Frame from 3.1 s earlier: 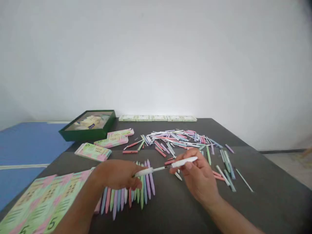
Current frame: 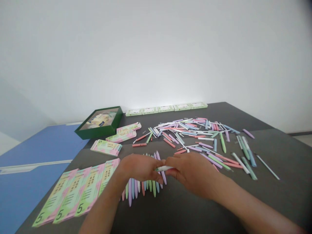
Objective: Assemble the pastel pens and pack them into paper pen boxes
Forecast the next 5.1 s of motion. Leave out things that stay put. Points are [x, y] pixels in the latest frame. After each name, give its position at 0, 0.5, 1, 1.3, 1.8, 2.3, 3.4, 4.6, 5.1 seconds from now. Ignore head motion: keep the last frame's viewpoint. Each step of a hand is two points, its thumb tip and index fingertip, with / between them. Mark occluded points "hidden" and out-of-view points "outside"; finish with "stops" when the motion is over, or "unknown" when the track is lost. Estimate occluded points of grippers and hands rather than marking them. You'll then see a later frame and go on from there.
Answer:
white pen barrel with refill: [163, 168] [166, 146] [163, 144] [170, 144] [182, 143] [187, 138] [165, 152] [161, 168] [162, 168]
white tapered pen half: [172, 167] [183, 159] [176, 164] [177, 165] [179, 164] [181, 161] hidden [178, 166] [182, 163]
left hand: [160, 180]/[163, 167] [156, 181]/[164, 164] [156, 180]/[167, 172] [156, 182]/[168, 174] [156, 185]/[170, 181] [156, 186]/[170, 183] [153, 178]/[161, 172] [159, 178]/[163, 171] [160, 179]/[166, 162]
right hand: [169, 170]/[168, 168] [177, 153]/[171, 158] [168, 152]/[162, 151] [170, 147]/[168, 151] [180, 134]/[185, 150] [188, 129]/[189, 146] [169, 154]/[170, 158] [174, 164]/[171, 161] [184, 167]/[183, 168]

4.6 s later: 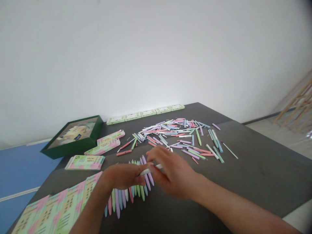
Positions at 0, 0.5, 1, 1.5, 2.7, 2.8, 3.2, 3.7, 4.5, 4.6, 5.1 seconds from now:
white pen barrel with refill: [146, 172] [147, 172] [146, 171] [144, 173] [111, 175] [107, 175] [104, 178] [106, 177] [99, 181] [99, 181] [104, 176]
white tapered pen half: [158, 166] [164, 163] [172, 159] [172, 161] [125, 156] [123, 158] [119, 163] [134, 155] [130, 157] [131, 158] [134, 154]
left hand: [145, 182]/[150, 174] [146, 183]/[151, 166] [145, 183]/[150, 166] [142, 184]/[148, 166] unknown
right hand: [155, 165]/[152, 163] [166, 166]/[166, 167] [176, 157]/[173, 159] [176, 157]/[172, 160] [131, 153]/[126, 151] [129, 155]/[124, 154] [126, 160]/[121, 159] [144, 151]/[134, 153] [132, 156]/[133, 154] [136, 156]/[134, 157] [143, 150]/[137, 152]

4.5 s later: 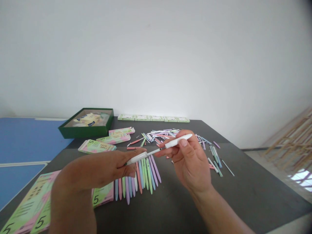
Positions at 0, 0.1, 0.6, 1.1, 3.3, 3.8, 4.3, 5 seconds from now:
white pen barrel with refill: [137, 158] [138, 158] [138, 156] [139, 157] hidden hidden [137, 159] [146, 159]
white tapered pen half: [178, 140] [179, 141] [177, 140] [185, 138] [188, 130] [187, 131] [175, 161] [184, 151]
right hand: [182, 139]/[180, 139] [184, 140]/[182, 141] [183, 139]/[181, 139] [190, 137]/[187, 136] [186, 129]/[187, 130] [185, 129]/[185, 129] [176, 164]/[172, 161] [174, 153]/[172, 150]

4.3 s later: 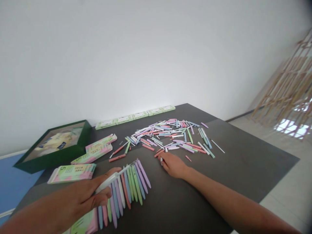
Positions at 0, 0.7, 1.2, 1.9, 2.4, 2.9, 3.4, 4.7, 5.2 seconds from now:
white pen barrel with refill: [108, 181] [114, 181] [113, 181] [115, 182] [118, 183] [119, 183] [119, 183] [124, 184] [126, 186]
white tapered pen half: [162, 161] [153, 161] [156, 157] [168, 153] stops
white tapered pen half: hidden hidden hidden hidden hidden [163, 156] [155, 157] [144, 171] [147, 172]
left hand: [107, 193]/[116, 170] [117, 194]/[129, 171] [115, 195]/[127, 170] [115, 197]/[124, 168] [117, 197]/[127, 171] [121, 197]/[130, 173] [122, 197]/[132, 173] [126, 200]/[133, 185] [127, 201]/[134, 183]
right hand: [164, 163]/[159, 161] [142, 167]/[141, 162] [144, 159]/[142, 160] [167, 157]/[163, 154] [174, 143]/[171, 149] [171, 145]/[165, 151] [162, 146]/[158, 152] [147, 170]/[148, 167] [150, 174]/[148, 171]

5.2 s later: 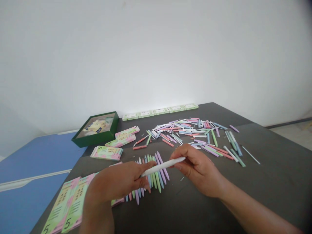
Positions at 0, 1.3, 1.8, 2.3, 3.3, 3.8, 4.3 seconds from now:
white pen barrel with refill: [152, 170] [152, 171] [152, 171] [151, 171] [153, 172] [155, 171] [162, 168]
white tapered pen half: [173, 162] [174, 165] [172, 164] [171, 165] [180, 160] [184, 159] [186, 159]
left hand: [153, 183]/[158, 170] [152, 184]/[159, 169] [155, 184]/[158, 173] [152, 184]/[158, 168] [155, 182]/[160, 167] [157, 184]/[163, 172] [163, 177]/[161, 179]
right hand: [176, 165]/[174, 161] [176, 170]/[172, 165] [169, 167]/[173, 170] [169, 168]/[174, 170] [181, 162]/[179, 159] [182, 162]/[176, 161] [179, 161]/[171, 167]

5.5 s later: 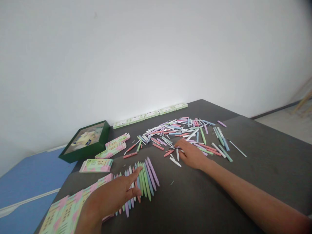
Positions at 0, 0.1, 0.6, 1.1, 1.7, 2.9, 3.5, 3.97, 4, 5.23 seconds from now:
green and pink paper pen box: hidden hidden [102, 189] [102, 189] [102, 189] [105, 201] [100, 228] [95, 233] [94, 233] outside
left hand: [139, 189]/[142, 169] [137, 191]/[138, 171] [136, 200]/[137, 175] [131, 199]/[138, 177] [126, 206]/[137, 187] outside/[98, 230] outside outside outside unknown
right hand: [181, 152]/[175, 148] [178, 157]/[171, 153] [151, 186]/[146, 168] [168, 188]/[160, 172] [173, 149]/[171, 141] [100, 204]/[104, 179] [99, 230]/[99, 192] [94, 226]/[96, 190] [92, 223]/[95, 190] [134, 224]/[127, 219]

